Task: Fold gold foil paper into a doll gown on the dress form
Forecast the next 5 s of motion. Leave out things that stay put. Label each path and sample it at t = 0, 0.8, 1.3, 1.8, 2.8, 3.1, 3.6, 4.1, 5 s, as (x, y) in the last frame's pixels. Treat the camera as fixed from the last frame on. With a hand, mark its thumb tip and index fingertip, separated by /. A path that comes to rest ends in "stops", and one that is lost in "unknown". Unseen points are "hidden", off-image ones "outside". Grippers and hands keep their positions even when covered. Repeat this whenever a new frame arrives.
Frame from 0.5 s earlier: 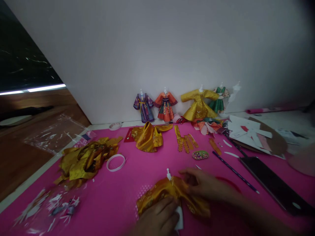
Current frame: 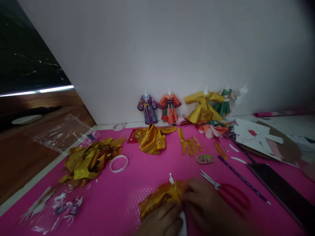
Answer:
gold foil skirt piece: (153, 140) (153, 140) (153, 140) (153, 140) (156, 152) (157, 156) (157, 147) (153, 130) (147, 134)
left hand: (183, 232)/(183, 220) (180, 219)/(181, 208) unknown
right hand: (188, 200)/(182, 205) (181, 202)/(174, 203) (181, 200)/(179, 206) (178, 204)/(175, 206) (178, 201)/(175, 204) (177, 200)/(174, 203) (185, 205)/(174, 204) (189, 210)/(175, 207) (190, 213)/(177, 210)

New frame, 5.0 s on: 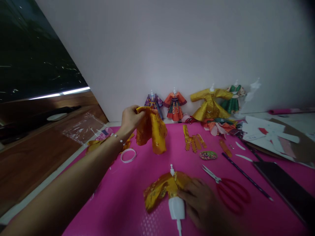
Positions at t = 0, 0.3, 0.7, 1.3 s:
gold foil skirt piece: (152, 129) (150, 130) (137, 130) (119, 222)
left hand: (145, 112)/(145, 113) (143, 112)/(142, 114) (124, 111)/(123, 111) (108, 178)/(104, 183)
right hand: (188, 198)/(176, 194) (190, 199)/(178, 197) (194, 202)/(182, 202) (154, 226)/(152, 201)

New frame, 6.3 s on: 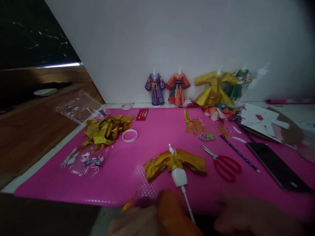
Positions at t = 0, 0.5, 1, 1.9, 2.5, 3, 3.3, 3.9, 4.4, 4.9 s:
gold foil gown top on white dress form: (175, 162) (175, 162) (175, 162) (173, 170) (172, 170) (173, 168) (173, 168) (172, 169) (174, 168) (174, 168)
gold foil skirt piece: hidden hidden (195, 202) (186, 174) stops

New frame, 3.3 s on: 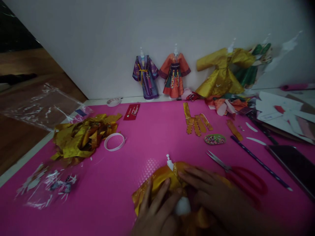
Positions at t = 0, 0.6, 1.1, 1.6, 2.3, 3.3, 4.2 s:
gold foil gown top on white dress form: (171, 178) (170, 180) (173, 179) (174, 179) (173, 182) (170, 170) (177, 170)
left hand: (166, 216)/(177, 217) (170, 211)/(184, 207) (159, 206)/(182, 187) (161, 202)/(180, 197) (177, 209)/(183, 191) (172, 177)/(179, 177) (175, 192)/(182, 192)
right hand: (196, 217)/(191, 206) (189, 211)/(180, 197) (191, 207)/(188, 200) (190, 206)/(190, 204) (191, 196)/(183, 196) (188, 175)/(177, 172) (199, 201)/(194, 185)

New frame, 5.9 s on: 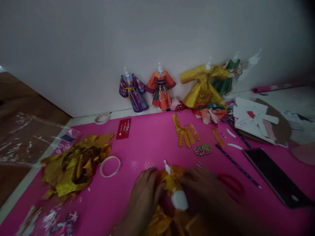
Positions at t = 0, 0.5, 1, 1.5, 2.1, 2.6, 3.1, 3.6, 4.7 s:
left hand: (161, 182)/(160, 173) (167, 177)/(165, 170) (168, 180)/(167, 174) (169, 181)/(169, 176) (168, 185)/(171, 175) (170, 183)/(174, 173) (167, 176)/(172, 177) (170, 176)/(173, 176) (172, 175)/(174, 176)
right hand: (183, 193)/(177, 183) (178, 174)/(172, 166) (177, 178)/(169, 173) (180, 180)/(171, 174) (182, 181)/(172, 175) (181, 180)/(173, 175) (180, 181)/(172, 177) (181, 180)/(171, 176) (183, 184)/(185, 190)

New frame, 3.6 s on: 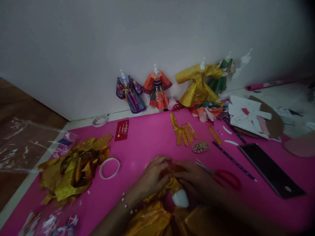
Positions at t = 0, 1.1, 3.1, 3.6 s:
gold foil gown top on white dress form: (173, 184) (174, 180) (180, 178) (181, 178)
gold foil skirt piece: (168, 221) (168, 221) hidden (161, 225)
left hand: (169, 175)/(172, 174) (171, 174)/(173, 175) (176, 191)/(179, 192) (176, 192)/(179, 191)
right hand: (180, 178)/(170, 175) (182, 182)/(184, 187) unknown

